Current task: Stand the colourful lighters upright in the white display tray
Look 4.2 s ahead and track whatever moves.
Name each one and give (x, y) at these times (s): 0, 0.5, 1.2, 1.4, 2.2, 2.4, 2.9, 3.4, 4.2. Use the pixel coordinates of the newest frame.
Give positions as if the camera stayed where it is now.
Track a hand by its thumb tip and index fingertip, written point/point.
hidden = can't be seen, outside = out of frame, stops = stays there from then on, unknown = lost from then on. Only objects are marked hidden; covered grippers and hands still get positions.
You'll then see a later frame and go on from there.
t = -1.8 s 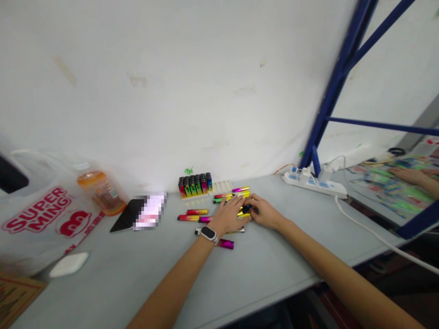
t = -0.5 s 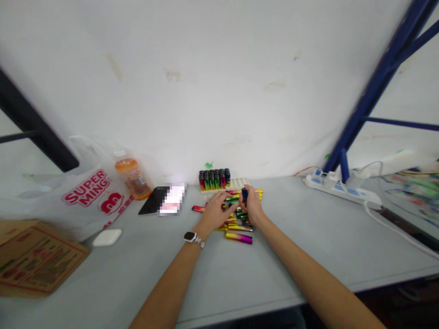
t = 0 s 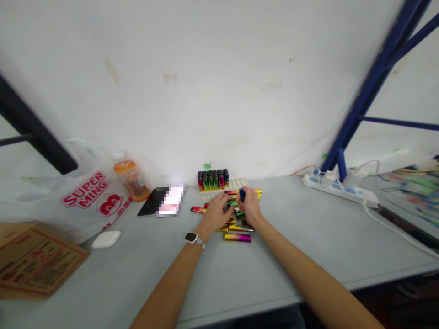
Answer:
blue metallic lighter: (242, 195) (239, 193) (242, 195) (242, 194) (236, 190) (234, 189) (229, 178) (225, 182) (225, 180)
left hand: (233, 206)/(236, 202) (232, 206)/(235, 203) (233, 206)/(234, 206) (234, 206)/(234, 207) (232, 207)/(233, 207) (233, 206)/(233, 208) (233, 207)/(234, 208) (233, 208)/(234, 209) (218, 202)/(226, 198)
right hand: (242, 186)/(238, 199) (239, 185)/(235, 199) (233, 191)/(236, 202) (235, 192)/(237, 202) (231, 191)/(232, 190) (230, 190)/(232, 187) (228, 180)/(229, 174) (226, 182)/(226, 179) (235, 204)/(232, 201)

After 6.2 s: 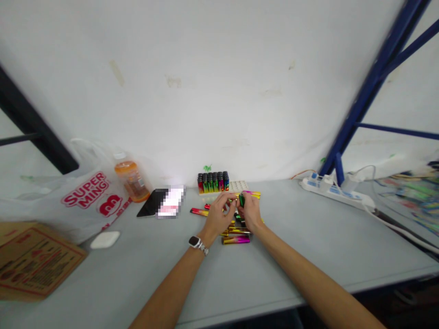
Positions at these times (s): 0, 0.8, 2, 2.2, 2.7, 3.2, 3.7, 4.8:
green and gold lighter: (242, 200) (241, 200) (241, 198) (242, 193) (239, 176) (230, 180) stops
left hand: (234, 202)/(238, 202) (233, 202)/(237, 201) (230, 201)/(235, 199) (227, 200)/(232, 199) (228, 202)/(232, 201) (228, 204)/(233, 203) (228, 204)/(233, 204) (216, 198)/(221, 197)
right hand: (242, 192)/(240, 205) (243, 190)/(239, 207) (244, 188)/(234, 200) (244, 185)/(237, 186) (234, 173)/(240, 172) (231, 172)/(234, 171) (229, 174)/(230, 175) (239, 188)/(232, 177)

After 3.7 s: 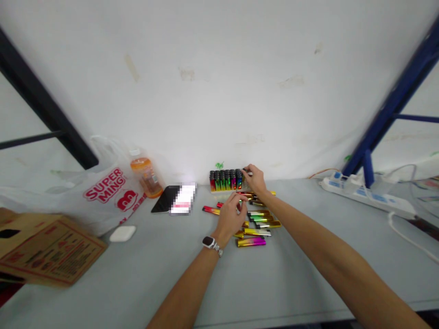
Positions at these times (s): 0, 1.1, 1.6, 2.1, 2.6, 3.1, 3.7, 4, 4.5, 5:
green and gold lighter: hidden (242, 200) (240, 201) (252, 189) (257, 202) (261, 200) (260, 202) (257, 199) (261, 199) (262, 199)
left hand: (244, 204)/(249, 203) (230, 197)/(235, 196) (231, 197)/(236, 196) (230, 195)/(235, 195) (233, 197)/(238, 197) stops
right hand: (243, 171)/(244, 172) (254, 186)/(246, 175) (245, 206)/(240, 200) (248, 186)/(251, 189) (256, 190)/(252, 210) (261, 192)/(256, 206) (258, 192)/(254, 208) (254, 190)/(251, 198) (250, 197)/(254, 206) (251, 196)/(252, 203)

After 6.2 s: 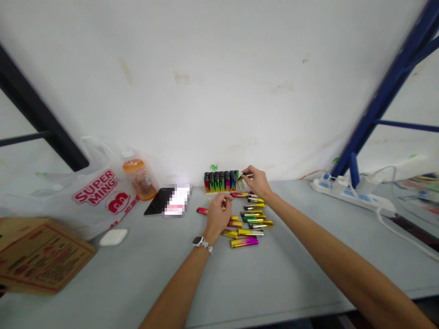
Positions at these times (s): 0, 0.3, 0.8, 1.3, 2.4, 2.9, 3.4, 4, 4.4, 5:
gold metallic lighter: hidden hidden hidden hidden (248, 208) (245, 204) (241, 192) (249, 201) stops
right hand: (244, 175)/(242, 174) (239, 176)/(237, 175) (237, 176)/(237, 174) (242, 181)/(237, 172) (244, 211)/(245, 211) (244, 210)/(247, 210) (240, 181)/(235, 184) (248, 190)/(246, 205) (247, 193)/(246, 206) (248, 189)/(243, 207)

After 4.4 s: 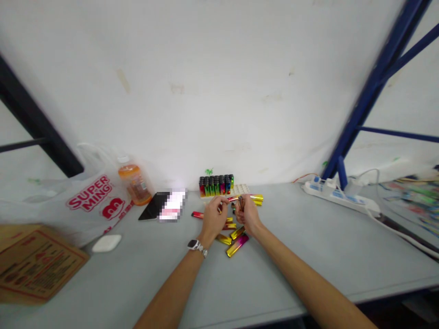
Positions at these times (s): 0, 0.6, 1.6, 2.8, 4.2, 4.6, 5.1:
gold metallic lighter: (241, 204) (240, 204) (242, 204) (240, 193) (234, 181) stops
right hand: (240, 197)/(239, 209) (241, 193)/(236, 210) (242, 197)/(240, 209) (235, 196)/(236, 189) (235, 183)/(235, 181) (232, 181)/(231, 179) (237, 185)/(232, 178)

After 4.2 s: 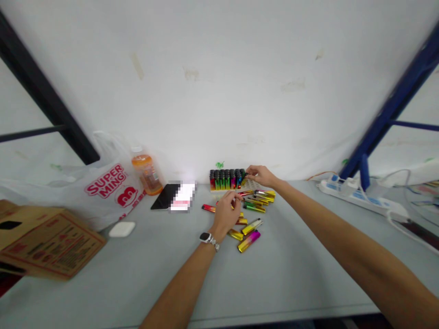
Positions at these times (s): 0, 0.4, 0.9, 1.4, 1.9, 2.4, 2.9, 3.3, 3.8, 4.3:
green and gold lighter: (254, 208) (254, 208) (254, 208) (254, 208) (253, 206) (256, 184) (255, 204) stops
right hand: (247, 178)/(247, 176) (244, 175)/(242, 173) (249, 180)/(244, 172) (254, 189)/(249, 179) (254, 211)/(255, 208) (247, 184)/(250, 186) (253, 190)/(249, 209) stops

